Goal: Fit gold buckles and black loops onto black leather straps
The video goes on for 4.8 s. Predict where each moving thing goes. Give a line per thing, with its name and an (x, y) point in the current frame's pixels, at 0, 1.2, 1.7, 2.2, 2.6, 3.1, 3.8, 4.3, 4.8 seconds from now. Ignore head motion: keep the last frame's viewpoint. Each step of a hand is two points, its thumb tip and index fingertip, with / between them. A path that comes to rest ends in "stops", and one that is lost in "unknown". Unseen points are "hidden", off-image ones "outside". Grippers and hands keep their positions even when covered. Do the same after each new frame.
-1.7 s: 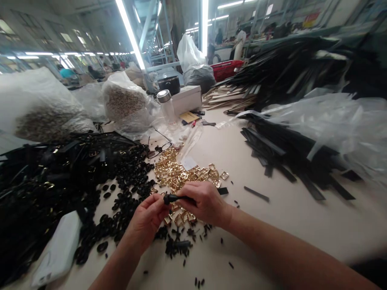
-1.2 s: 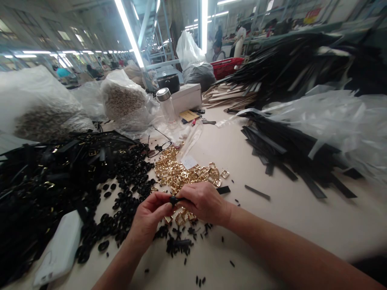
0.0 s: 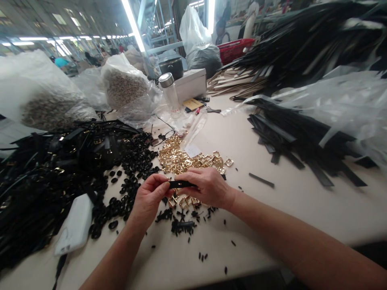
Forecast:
black leather strap: (184, 184) (192, 173) (192, 173) (192, 172) (190, 177) (183, 187) (184, 187) (186, 184) (182, 185)
gold buckle: hidden hidden hidden (179, 186) (167, 182) (169, 186) stops
left hand: (170, 183)/(165, 182) (195, 200)/(199, 198) (200, 207)/(199, 211) (180, 189)/(179, 187) (166, 177)/(164, 177) (175, 182)/(172, 179) (171, 180)/(170, 179) (172, 180)/(174, 180) (174, 182)/(171, 180)
right hand: (177, 192)/(176, 181) (186, 174)/(189, 174) (187, 175)/(189, 173) (187, 174)/(190, 172) (185, 178)/(187, 177) (180, 188)/(184, 187) (181, 188)/(185, 188) (183, 184)/(189, 186) (182, 185)/(189, 187)

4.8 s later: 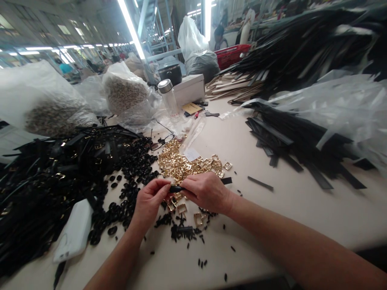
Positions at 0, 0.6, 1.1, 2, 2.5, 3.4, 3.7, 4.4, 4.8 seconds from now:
black leather strap: (181, 189) (182, 185) (182, 188) (177, 192) (176, 194) (172, 193) (174, 193) (179, 189) (182, 191)
gold buckle: (170, 188) (169, 183) (171, 188) (174, 191) (175, 192) (177, 194) (177, 193) (170, 187) (176, 191)
left hand: (172, 187)/(170, 185) (168, 183)/(164, 182) (171, 184)/(172, 180) (173, 190)/(174, 185) (175, 192)/(172, 189) (179, 194)/(171, 194) (181, 200)/(177, 196) (170, 188)/(166, 186) (176, 191)/(173, 189)
right hand: (181, 189)/(188, 191) (179, 188)/(183, 187) (177, 191)/(180, 188) (182, 193)/(179, 199) (177, 194)/(186, 205) (176, 196)/(189, 206) (177, 193)/(191, 202) (182, 193)/(186, 196) (183, 194)/(185, 198)

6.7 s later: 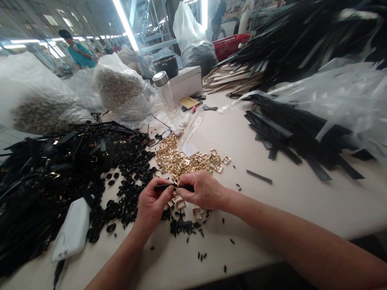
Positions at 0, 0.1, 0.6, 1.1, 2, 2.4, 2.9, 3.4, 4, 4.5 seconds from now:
right hand: (181, 190)/(184, 195) (180, 192)/(184, 196) (181, 196)/(183, 199) (179, 190)/(186, 194) (179, 192)/(183, 199) (178, 190)/(181, 197) (176, 195)/(177, 202) (176, 196)/(182, 202) (176, 194)/(178, 201) (180, 196)/(183, 205)

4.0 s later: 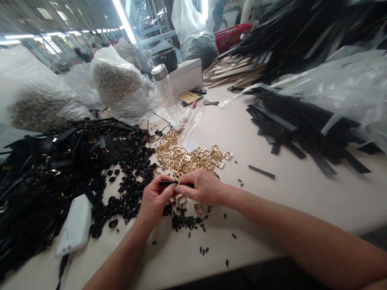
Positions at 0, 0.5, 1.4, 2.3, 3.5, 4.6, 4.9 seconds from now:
black leather strap: (182, 184) (181, 186) (181, 182) (181, 181) (180, 194) (168, 158) (168, 155)
left hand: (177, 185)/(173, 185) (178, 187)/(174, 187) (171, 182)/(170, 182) (175, 183)/(172, 183) (184, 192)/(179, 192) (180, 185)/(181, 188) (178, 185)/(181, 189)
right hand: (177, 190)/(179, 197) (181, 192)/(184, 200) (178, 186)/(183, 192) (180, 184)/(183, 185) (179, 180)/(187, 182) (171, 181)/(170, 184) (173, 180)/(172, 182)

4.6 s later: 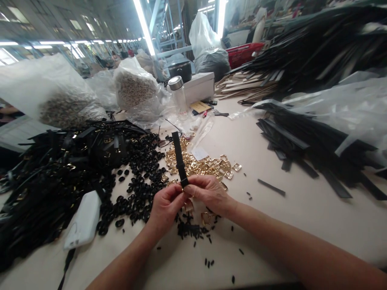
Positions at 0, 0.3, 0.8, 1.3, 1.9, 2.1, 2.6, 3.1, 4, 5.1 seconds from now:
black leather strap: (180, 164) (180, 161) (180, 165) (178, 168) (175, 172) (175, 173) (174, 173) (174, 172) (174, 175) (175, 176)
small black loop: (181, 167) (182, 167) hidden hidden hidden hidden hidden (175, 174) (175, 176) (176, 178)
small black loop: hidden hidden hidden hidden (161, 180) (163, 180) (179, 185) (180, 185) (182, 187) (183, 189)
left hand: (191, 192)/(190, 195) (188, 191)/(190, 195) (163, 181)/(165, 181) (159, 188)/(159, 185) (161, 180)/(162, 175) (166, 180)/(164, 177) (176, 188)/(174, 183) (177, 189)/(175, 181) (180, 190)/(178, 183) (181, 191)/(179, 188)
right hand: (184, 187)/(180, 190) (184, 186)/(183, 188) (186, 186)/(189, 192) unknown

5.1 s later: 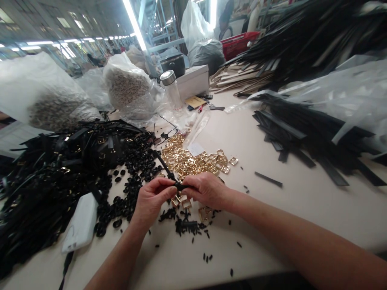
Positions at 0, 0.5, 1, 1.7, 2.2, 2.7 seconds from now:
black leather strap: (170, 174) (171, 177) (171, 173) (171, 173) (161, 181) (163, 178)
left hand: (176, 188)/(174, 186) (179, 192)/(179, 189) (179, 190)/(179, 186) (170, 182)/(170, 178) (174, 186)/(172, 181) (178, 186)/(178, 185)

